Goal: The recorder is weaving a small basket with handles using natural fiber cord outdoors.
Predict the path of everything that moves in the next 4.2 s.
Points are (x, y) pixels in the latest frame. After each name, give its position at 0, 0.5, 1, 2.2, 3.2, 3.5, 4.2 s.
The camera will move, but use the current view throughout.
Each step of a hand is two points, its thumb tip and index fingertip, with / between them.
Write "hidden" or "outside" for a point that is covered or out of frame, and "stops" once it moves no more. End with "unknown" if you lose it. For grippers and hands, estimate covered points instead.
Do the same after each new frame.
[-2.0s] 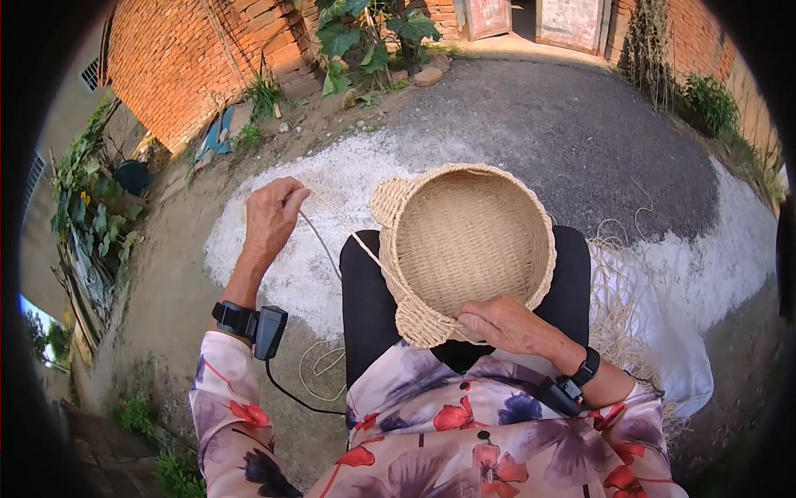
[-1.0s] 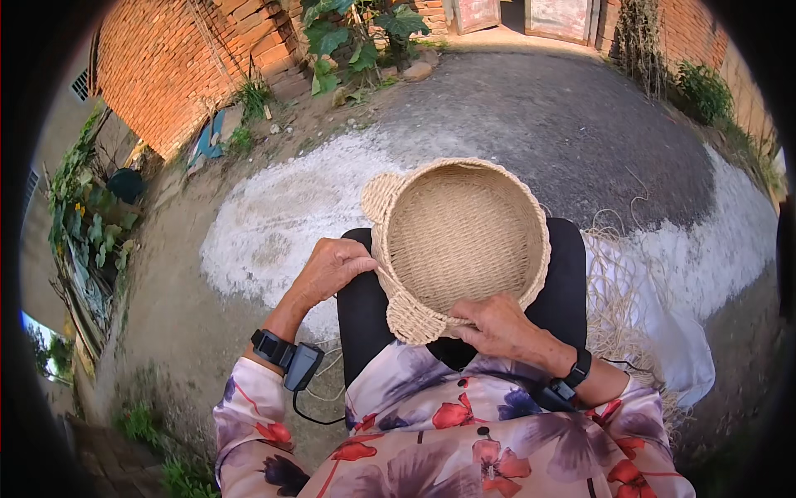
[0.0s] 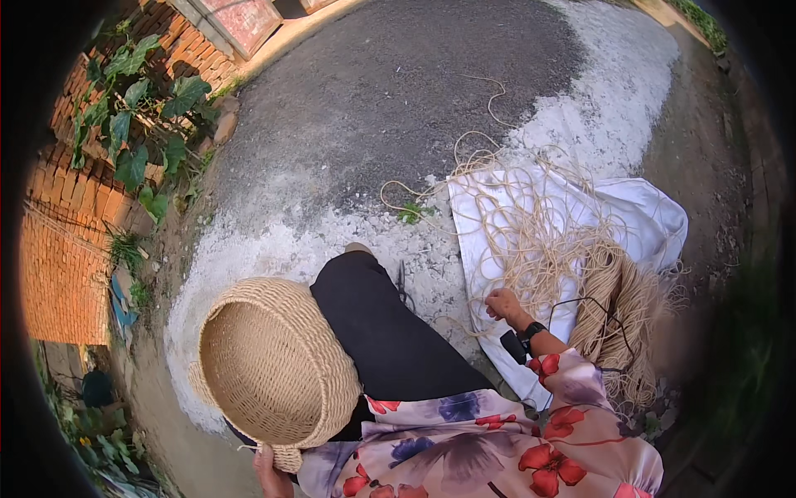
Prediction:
woven basket with ear handles: (276, 365) (277, 375) (287, 398) (289, 358) (273, 381) (264, 390) (270, 379)
black metal scissors: (403, 289) (403, 289) (397, 276) (411, 336) (340, 452) (266, 481) (282, 486)
length of beige fiber cord: (246, 447) hidden hidden (258, 435) (231, 430) (223, 420) (235, 431)
left hand: (266, 445)/(271, 433) (265, 458)/(272, 449) (282, 485)/(291, 483) (300, 431)/(313, 421) (255, 424)/(266, 425) (243, 418)/(246, 421) (268, 436)/(270, 430)
right hand: (487, 300)/(485, 306) (437, 326)/(436, 329) (402, 285)/(416, 282) (429, 260)/(419, 253) (412, 409)/(397, 383) (339, 439)/(316, 405) (354, 443)/(338, 417)

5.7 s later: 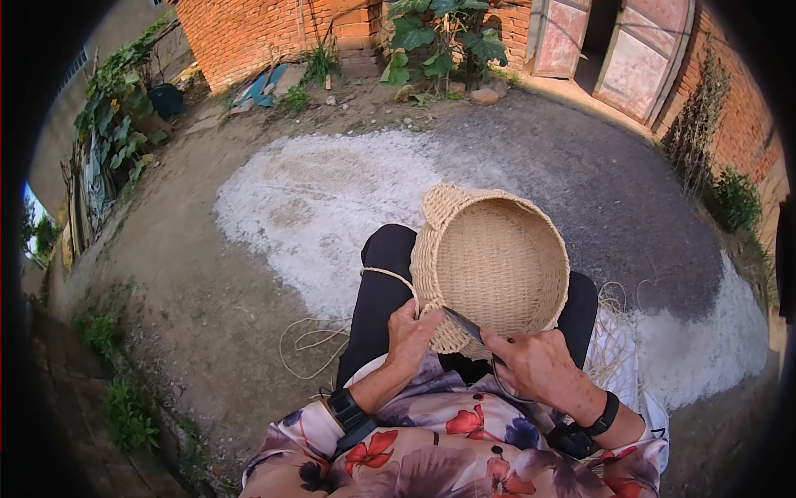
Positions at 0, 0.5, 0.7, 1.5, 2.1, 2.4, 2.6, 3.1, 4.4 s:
black metal scissors: (479, 336) (495, 333) (495, 320) (504, 349) (477, 344) (491, 352) (523, 345) (570, 338) (606, 349)
length of beige fiber cord: (393, 274) (394, 277) (395, 277) (392, 280) (392, 285) (391, 284) (394, 281) (362, 266) hidden
left hand: (439, 312)/(440, 311) (441, 312)/(440, 311) (441, 314)/(440, 311) (444, 320)/(439, 306) (426, 315)/(432, 311) (423, 308)/(429, 306) (437, 307)/(435, 306) (352, 238)/(361, 259) (467, 315)/(469, 302)
right hand: (505, 361)/(494, 334) (489, 347)/(488, 332) (493, 336)/(490, 319) (502, 371)/(499, 341) (494, 375)/(480, 343) (499, 374)/(492, 338) (516, 372)/(523, 335) (557, 356)/(557, 349) (603, 345)/(598, 350)

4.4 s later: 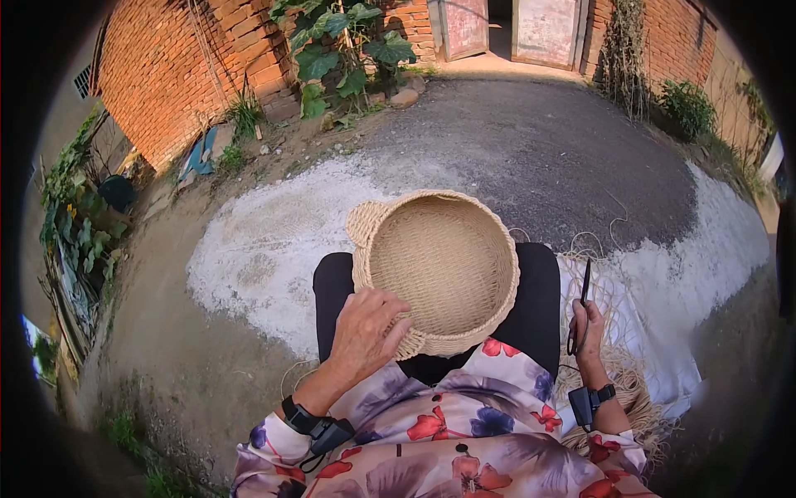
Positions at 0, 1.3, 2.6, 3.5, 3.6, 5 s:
woven basket with ear handles: (435, 271) (417, 273) (410, 234) (430, 267) (431, 267) (436, 289)
black metal scissors: (581, 305) (587, 304) (531, 230) (526, 260) stops
left hand: (403, 322)/(400, 310) (391, 351)/(366, 341) (441, 268)/(429, 217) (462, 292)/(475, 282) (466, 295)/(478, 283) (490, 322)/(507, 305)
right hand: (575, 303)/(573, 309) (577, 303)/(578, 307) (492, 269)/(510, 238) (493, 285)/(511, 264) (493, 285)/(510, 263) (503, 298)/(515, 273)

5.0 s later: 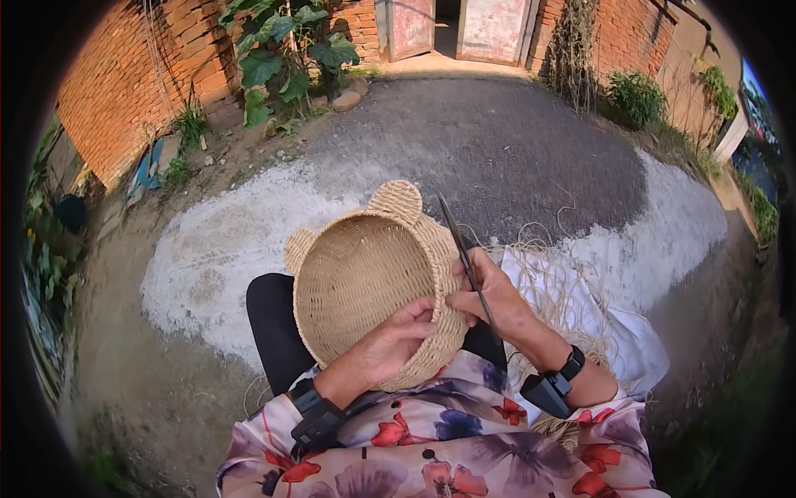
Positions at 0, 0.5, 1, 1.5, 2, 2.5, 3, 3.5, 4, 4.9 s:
woven basket with ear handles: (379, 294) (374, 295) (376, 296) (376, 295) (378, 296) (393, 297) (395, 298) (395, 299) (395, 299) (388, 300)
black metal scissors: (466, 261) (466, 267) (465, 260) (457, 257) (453, 289) (475, 335) (473, 345) (471, 345) (473, 347) (485, 324)
left hand: (435, 324)/(452, 305) (442, 331)/(451, 301) (446, 329)/(446, 306) (444, 325)/(446, 306) (433, 296)/(436, 307) (421, 314)/(424, 310) (417, 317)/(417, 315) (419, 319)/(418, 316) (419, 319)/(420, 316) (433, 319)/(431, 294)
right hand: (447, 298)/(458, 272) (452, 303)/(457, 280) (457, 290)/(455, 272) (451, 291)/(451, 267) (445, 315)/(454, 290) (487, 367)/(480, 326) (492, 379)/(479, 343) (490, 379)/(478, 345) (488, 381)/(478, 345) (525, 356)/(495, 326)

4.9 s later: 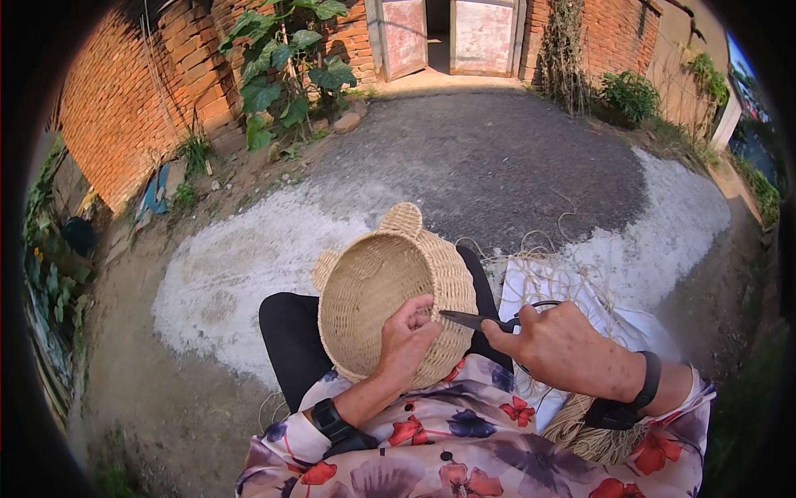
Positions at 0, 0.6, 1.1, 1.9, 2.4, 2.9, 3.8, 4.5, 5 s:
woven basket with ear handles: (396, 308) (395, 307) (396, 303) (402, 304) (403, 303) (342, 280) (217, 327) (200, 318) (329, 308)
black metal scissors: (485, 322) (488, 324) (480, 334) (501, 332) (505, 342) (504, 335) (429, 321) (404, 287) (418, 237)
left hand: (438, 323)/(435, 301) (438, 325)/(435, 298) (442, 333)/(441, 310) (400, 296)/(413, 298) (404, 291)/(413, 294) (300, 230)/(320, 232) (170, 303)/(182, 287) (244, 370)/(236, 322) (360, 412)/(350, 390)
right hand: (524, 350)/(494, 323) (519, 350)/(489, 331) (520, 367)/(495, 336) (508, 360)/(500, 328) (512, 364)/(505, 338) (507, 353)/(503, 331) (432, 344)/(427, 324) (412, 316)/(408, 299) (423, 232)/(411, 250)

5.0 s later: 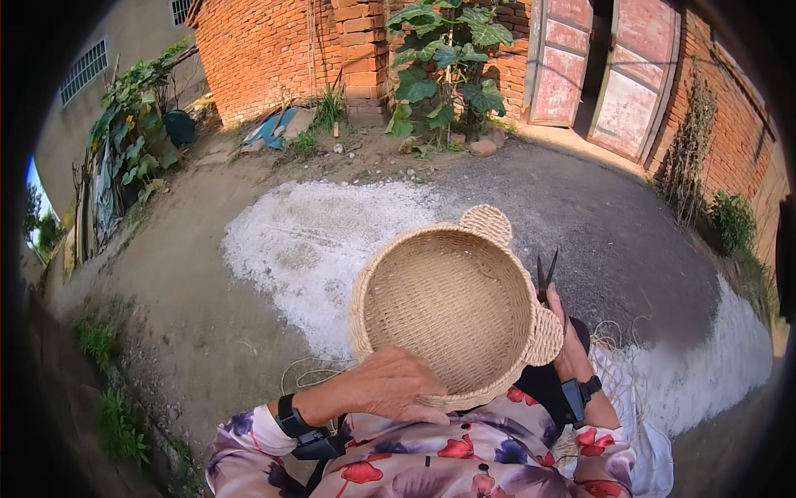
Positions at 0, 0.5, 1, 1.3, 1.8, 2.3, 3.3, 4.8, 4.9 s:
woven basket with ear handles: (448, 314) (420, 313) (386, 215) (343, 254) (312, 353) (319, 405) (306, 353) (308, 332) (308, 332)
black metal scissors: (544, 286) (527, 274) (517, 294) (536, 324) (524, 329) (519, 328) (566, 304) (566, 310) (566, 313)
left hand: (440, 417)/(435, 393) (395, 200)/(418, 223) (348, 215)/(362, 197) (318, 254)/(324, 236) (296, 351)/(302, 345) (300, 409)/(306, 407) (307, 361)/(304, 350) (363, 397)/(368, 398) (364, 400)/(369, 401)
right hand: (550, 285)/(531, 294) (514, 279)/(512, 282) (496, 309)/(505, 294) (522, 331)/(526, 325) (514, 337)/(518, 333) (509, 339)/(513, 334) (554, 312)/(558, 307) (560, 326)/(565, 323) (560, 328)/(565, 324)

